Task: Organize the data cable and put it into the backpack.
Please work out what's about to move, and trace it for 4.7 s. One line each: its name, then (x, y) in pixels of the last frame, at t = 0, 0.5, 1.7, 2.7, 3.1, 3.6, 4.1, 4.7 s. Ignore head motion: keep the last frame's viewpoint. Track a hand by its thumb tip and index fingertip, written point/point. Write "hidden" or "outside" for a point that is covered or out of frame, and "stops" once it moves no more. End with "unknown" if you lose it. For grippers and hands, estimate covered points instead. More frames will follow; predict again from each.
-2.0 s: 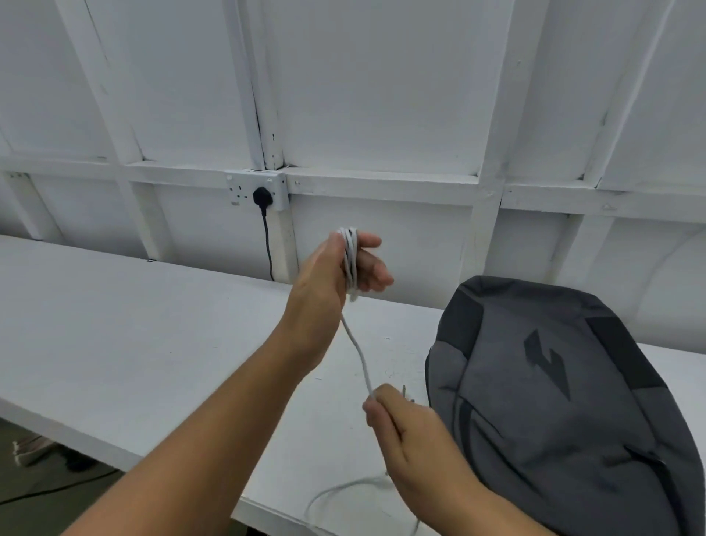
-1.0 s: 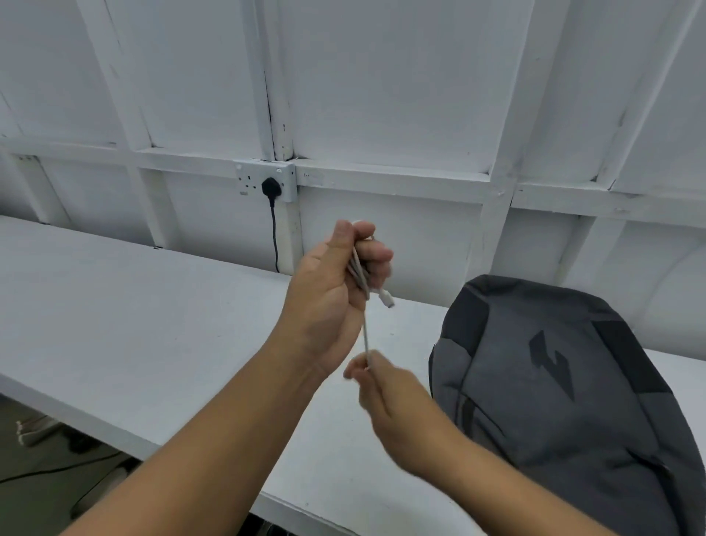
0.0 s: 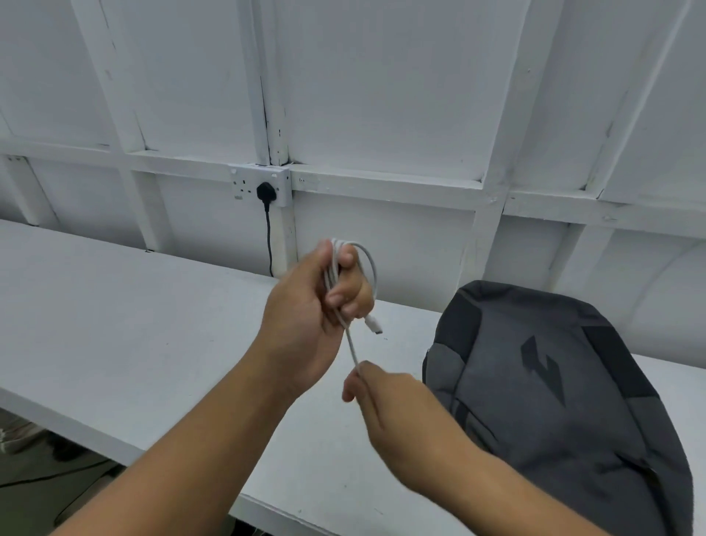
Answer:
white data cable: (344, 276) (398, 361) (414, 374) (408, 349) (409, 376) (419, 352) (409, 344) (384, 396)
left hand: (334, 239)/(354, 267) (399, 311)/(373, 399) (409, 316)/(403, 362) (410, 293)/(388, 323) (423, 317)/(387, 344) (402, 304)/(427, 329) (391, 316)/(418, 329) (374, 365)/(393, 377)
right hand: (354, 379)/(343, 394) (376, 387)/(405, 340) (432, 312)/(429, 325) (406, 342)/(411, 309) (408, 358)/(391, 360) (439, 324)/(433, 345) (426, 346)/(404, 332) (396, 391)/(384, 367)

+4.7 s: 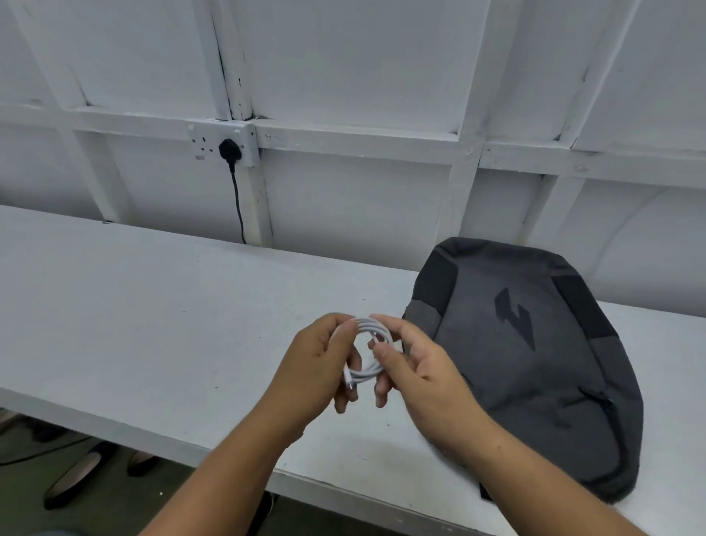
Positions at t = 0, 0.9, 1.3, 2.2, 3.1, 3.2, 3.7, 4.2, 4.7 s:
white data cable: (363, 349) (328, 342) (327, 340) (327, 361) (314, 361) (314, 362) (398, 388) (524, 373) (532, 347)
white charger plug: (382, 364) (382, 364) (382, 364) (335, 326) (314, 352) (314, 353) (396, 379) (523, 362) (530, 338)
dark gray backpack: (524, 359) (524, 359) (524, 359) (524, 359) (524, 359) (524, 359) (518, 359) (504, 343) (505, 357)
left hand: (351, 320)/(371, 331) (321, 315)/(342, 321) (320, 316)/(337, 321) (316, 336)/(334, 344) (316, 344)/(329, 343) (316, 347)/(328, 345) (403, 370)/(415, 366) (538, 358)/(530, 353) (532, 339)/(518, 332)
right hand: (374, 344)/(362, 322) (327, 342)/(349, 314) (370, 323)/(364, 314) (328, 343)/(333, 306) (319, 388)/(339, 327) (367, 401)/(381, 347) (562, 432)/(552, 424) (597, 213)/(588, 227) (601, 230)/(589, 245)

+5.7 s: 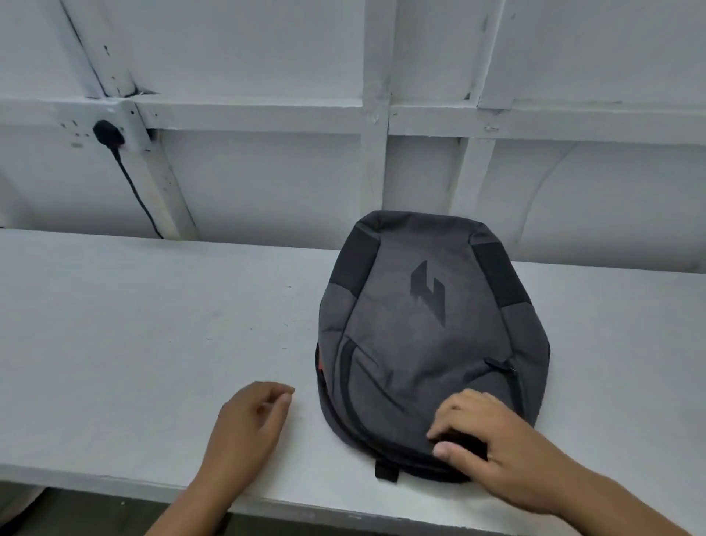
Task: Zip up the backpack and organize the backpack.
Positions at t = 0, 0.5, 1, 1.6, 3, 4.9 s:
dark gray backpack: (432, 340) (434, 341) (420, 339) (417, 337) (395, 328) (433, 207)
left hand: (288, 400)/(296, 394) (325, 291)/(335, 280) (312, 302)/(311, 310) (257, 333)/(255, 343) (403, 419)/(393, 441) (344, 265)/(324, 233)
right hand: (432, 445)/(430, 441) (449, 356)/(389, 277) (434, 352)/(395, 278) (374, 347)/(423, 282) (480, 399)/(483, 317) (517, 267)/(532, 231)

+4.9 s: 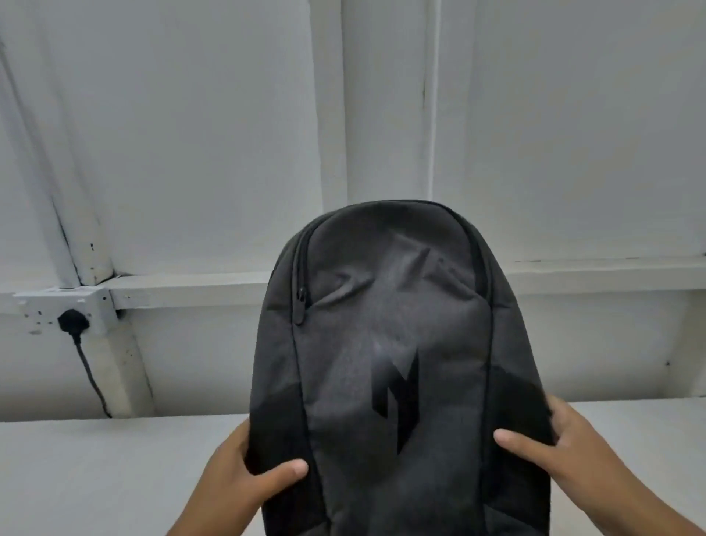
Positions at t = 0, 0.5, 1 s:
left hand: (313, 475)/(290, 428) (311, 418)/(288, 418) (340, 464)/(315, 428)
right hand: (495, 452)/(499, 403) (466, 417)/(473, 401) (498, 437)/(508, 406)

